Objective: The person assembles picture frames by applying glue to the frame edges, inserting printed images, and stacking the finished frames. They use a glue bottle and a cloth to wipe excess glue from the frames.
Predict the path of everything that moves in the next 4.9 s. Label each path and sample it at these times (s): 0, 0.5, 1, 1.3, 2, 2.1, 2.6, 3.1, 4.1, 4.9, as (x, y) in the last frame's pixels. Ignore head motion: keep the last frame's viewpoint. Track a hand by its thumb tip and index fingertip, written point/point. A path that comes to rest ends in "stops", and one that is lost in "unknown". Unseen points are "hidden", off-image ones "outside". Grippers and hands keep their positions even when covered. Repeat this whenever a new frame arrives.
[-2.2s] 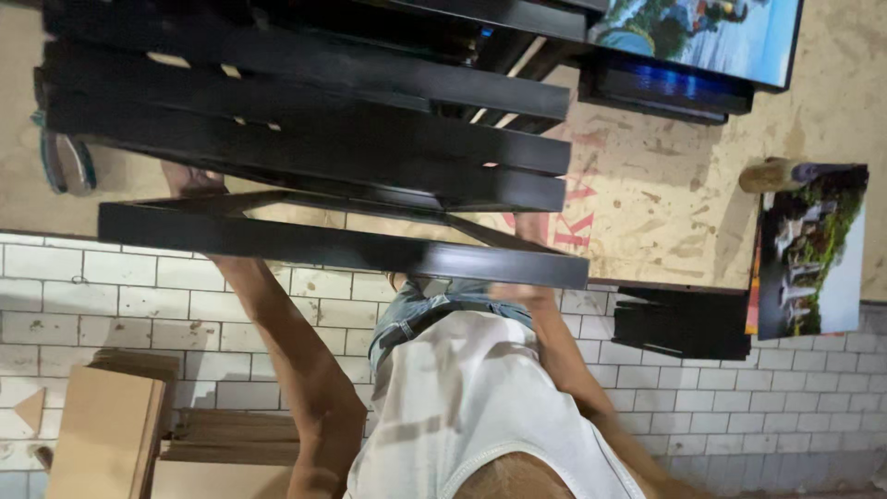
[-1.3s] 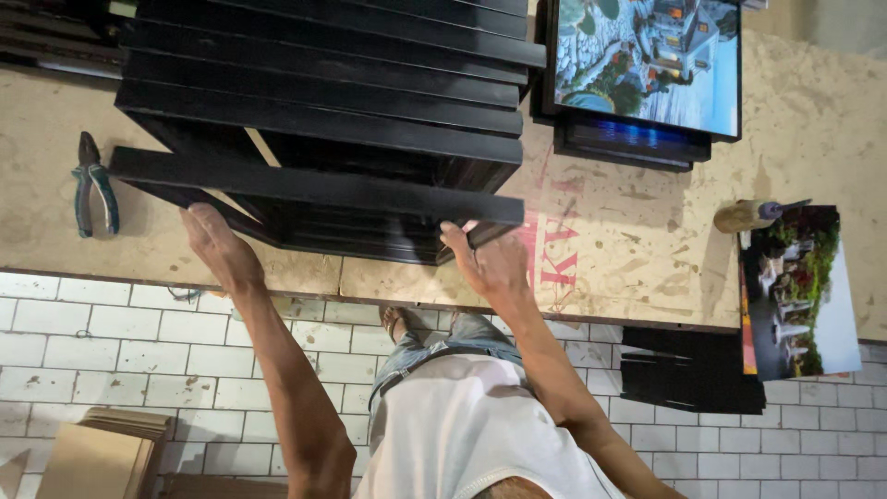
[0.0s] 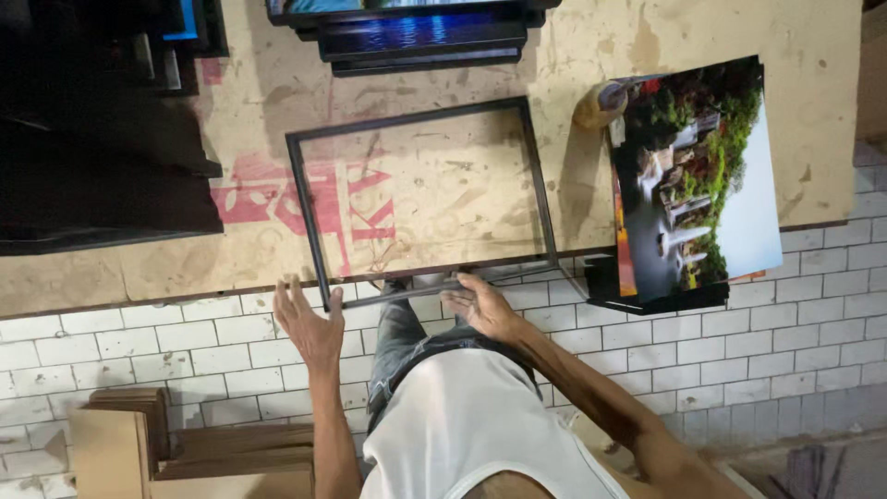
empty black picture frame: (423, 204) (427, 198) (442, 185) (445, 178) (443, 185) stops
small glue squeeze bottle: (597, 107) (612, 114) (590, 116) (517, 153) (439, 243) (445, 237) (453, 227) (453, 271) outside outside
purple nozzle cap: (615, 94) (635, 94) (553, 117) (468, 174) (451, 236) (463, 221) (450, 198) (416, 224) outside outside
left hand: (340, 290)/(295, 274) (361, 285)/(332, 283) (361, 277)/(332, 277) (337, 280)/(323, 280) (462, 263)/(446, 202) (466, 258)/(448, 199) (477, 239)/(443, 180) (424, 256)/(431, 224) outside outside
right hand: (463, 277)/(456, 282) (651, 108)/(580, 94) (619, 108)/(566, 113) (530, 161)/(498, 148) (469, 212)/(447, 245) (474, 220)/(455, 247) (479, 255)/(478, 223) (465, 261)/(435, 248) outside (12, 453)/outside

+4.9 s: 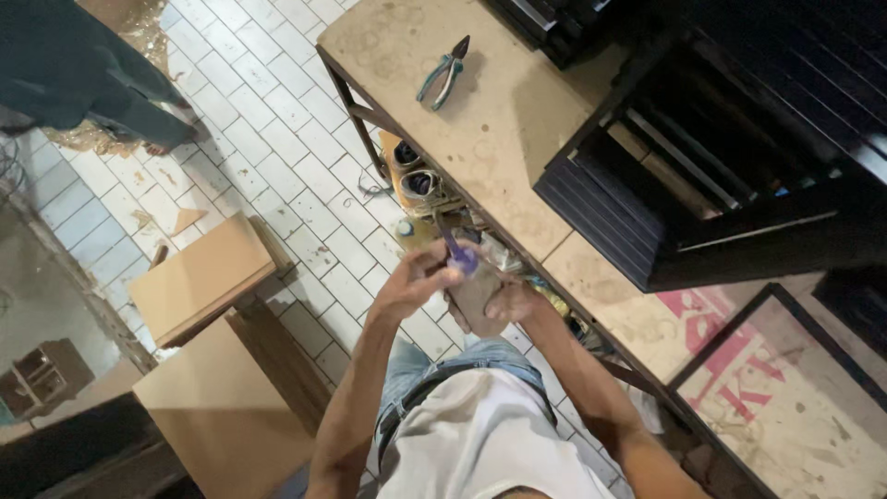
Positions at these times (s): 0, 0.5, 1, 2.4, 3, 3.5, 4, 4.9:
small glue squeeze bottle: (478, 295) (470, 153) (494, 154) stops
purple nozzle cap: (460, 255) (367, 66) hidden (408, 62) stops
large plastic bottle of glue: (417, 234) (417, 234) (417, 234) (349, 262) (365, 240) (364, 196) (352, 134) (350, 94)
blue screw cap: (405, 229) (405, 229) (405, 229) (360, 207) (480, 191) (458, 211) (447, 196) (430, 173)
left hand: (457, 277)/(469, 251) (387, 82)/(364, 73) unknown
right hand: (491, 320)/(454, 264) (456, 159)/(486, 142) (450, 235)/(471, 236) (338, 208)/(346, 175) (452, 184)/(480, 154) (430, 180)/(464, 162) (422, 162)/(429, 161) (432, 140)/(436, 147)

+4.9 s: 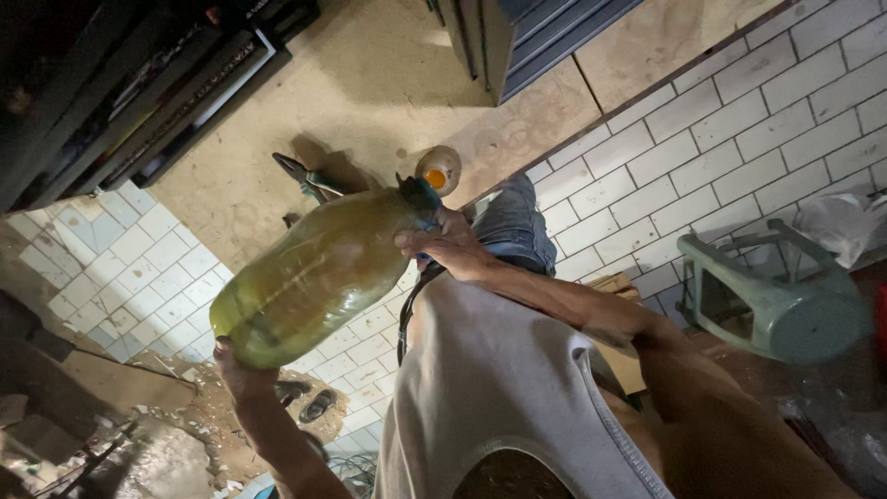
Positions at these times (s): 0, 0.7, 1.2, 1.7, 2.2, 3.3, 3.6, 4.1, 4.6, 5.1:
large plastic bottle of glue: (319, 277) (306, 278) (302, 277) (295, 277) (293, 280) (293, 281) (300, 274) (299, 276) stops
blue screw cap: (432, 230) (427, 229) (426, 228) (429, 227) (426, 229) (418, 256) stops
left hand: (219, 340)/(241, 312) (190, 341)/(218, 305) (181, 344)/(212, 305) (170, 346)/(203, 314) (168, 347)/(203, 309) (167, 347)/(203, 311) (185, 337)/(211, 306) (184, 343)/(215, 302) (175, 342)/(209, 298) (169, 343)/(202, 302)
right hand: (405, 238)/(407, 225) (402, 243)/(398, 234) (400, 242)/(394, 234) (397, 239)/(392, 229) (396, 242)/(390, 233) (398, 242)/(395, 225) stops

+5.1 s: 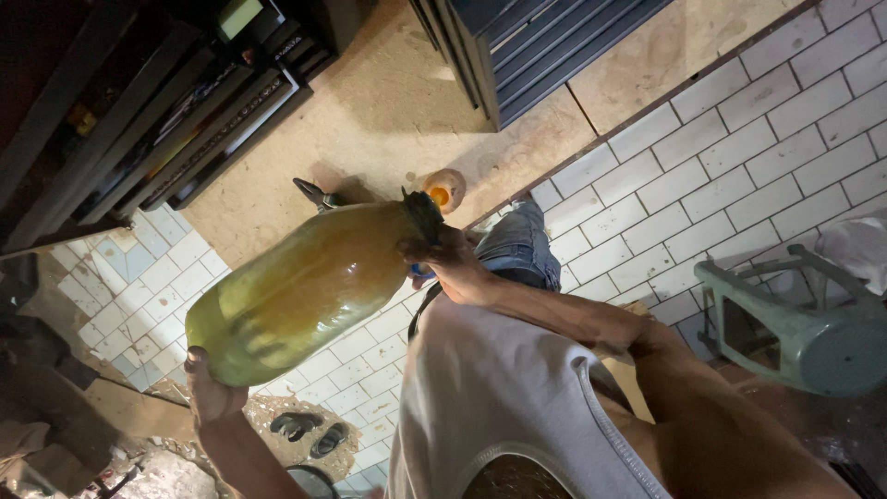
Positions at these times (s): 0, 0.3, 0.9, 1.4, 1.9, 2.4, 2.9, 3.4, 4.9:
large plastic bottle of glue: (305, 291) (304, 291) (303, 291) (303, 292) (307, 290) (321, 284) (348, 281) (367, 284) (412, 263)
blue screw cap: (417, 269) (417, 268) (417, 269) (417, 268) (417, 268) (424, 264) (438, 261) (449, 232) (495, 205)
left hand: (190, 352)/(222, 317) (190, 354)/(220, 316) (188, 355)/(218, 317) (187, 357)/(225, 309) (187, 355)/(225, 309) (216, 346)/(247, 310) (268, 342)/(287, 306) (300, 350)/(316, 313) (369, 325)/(380, 295)
right hand: (405, 255)/(402, 243) (405, 254)/(401, 243) (404, 253)/(400, 236) (404, 252)/(402, 240) (403, 253)/(401, 239) (404, 250)/(402, 235) (416, 253)/(414, 234) (426, 246)/(428, 230) (476, 215)/(477, 203)

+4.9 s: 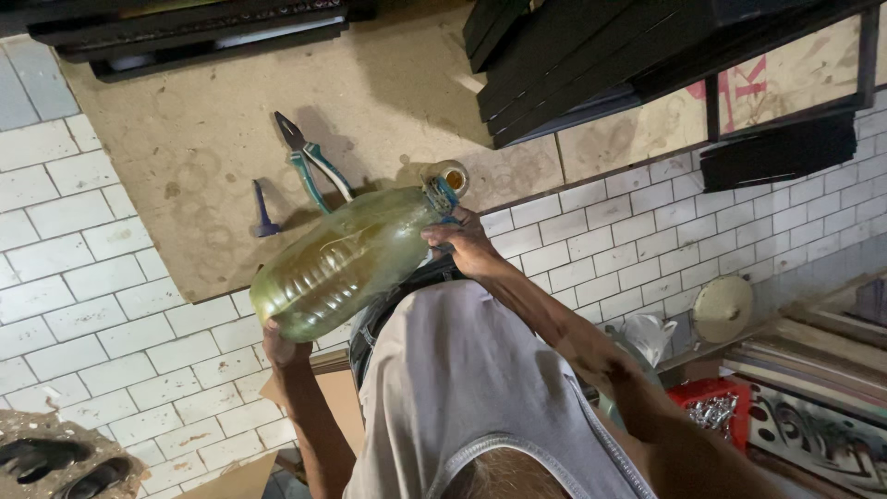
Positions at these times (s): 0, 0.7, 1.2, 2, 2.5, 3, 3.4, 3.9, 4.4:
large plastic bottle of glue: (346, 263) (356, 269) (361, 257) (378, 191) (419, 139) (436, 130) (443, 120) (438, 187) (442, 144)
blue screw cap: (450, 229) (454, 229) (458, 229) (408, 193) (446, 139) (563, 170) (603, 106) (593, 163) (554, 48)
left hand: (271, 320)/(289, 291) (308, 344)/(269, 293) (294, 324)/(311, 274) (296, 268)/(309, 214) (307, 210)/(333, 161) (296, 200)/(331, 140) (333, 216)/(345, 167) (289, 235)/(326, 163) (307, 243)/(298, 178)
right hand: (430, 232)/(433, 222) (444, 233)/(440, 214) (445, 261)/(448, 195) (433, 262)/(362, 91) (472, 147)/(473, 7) (599, 120)/(588, 5) (641, 73)/(632, 26) (630, 115)/(627, 92) outside

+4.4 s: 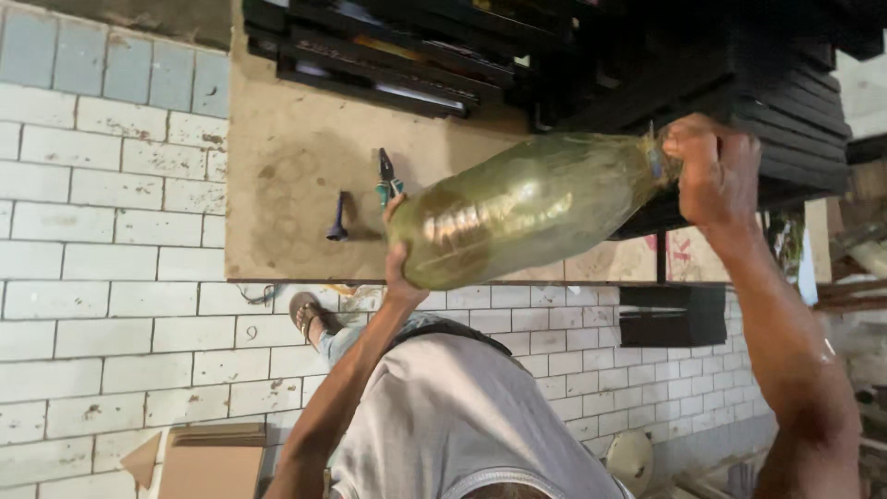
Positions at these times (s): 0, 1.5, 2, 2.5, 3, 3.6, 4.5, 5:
small glue squeeze bottle: hidden (468, 254) (509, 270) (561, 319) (634, 359) (716, 382) (756, 334) (780, 335)
purple nozzle cap: (338, 225) (430, 224) (547, 227) (609, 301) (716, 361) (806, 391) (853, 325) (870, 324)
large plastic bottle of glue: (527, 208) (452, 148) (452, 148) (452, 148) (452, 148) (452, 148) hidden hidden
blue screw cap: (665, 157) (539, 110) (539, 110) (539, 110) hidden hidden hidden hidden
left hand: (399, 247)/(397, 200) (431, 236)/(429, 222) (553, 234)/(558, 224) (616, 313)/(619, 300) (722, 378)/(720, 367) (808, 404)/(809, 389) (863, 329)/(860, 328) (883, 333)/(874, 322)
right hand: (670, 136)/(671, 147) (455, 265)/(482, 234) (520, 297)/(535, 249) (576, 335)/(613, 307) (658, 388)/(678, 365) (744, 399)/(775, 393) (809, 343)/(796, 313) (836, 353)/(812, 322)

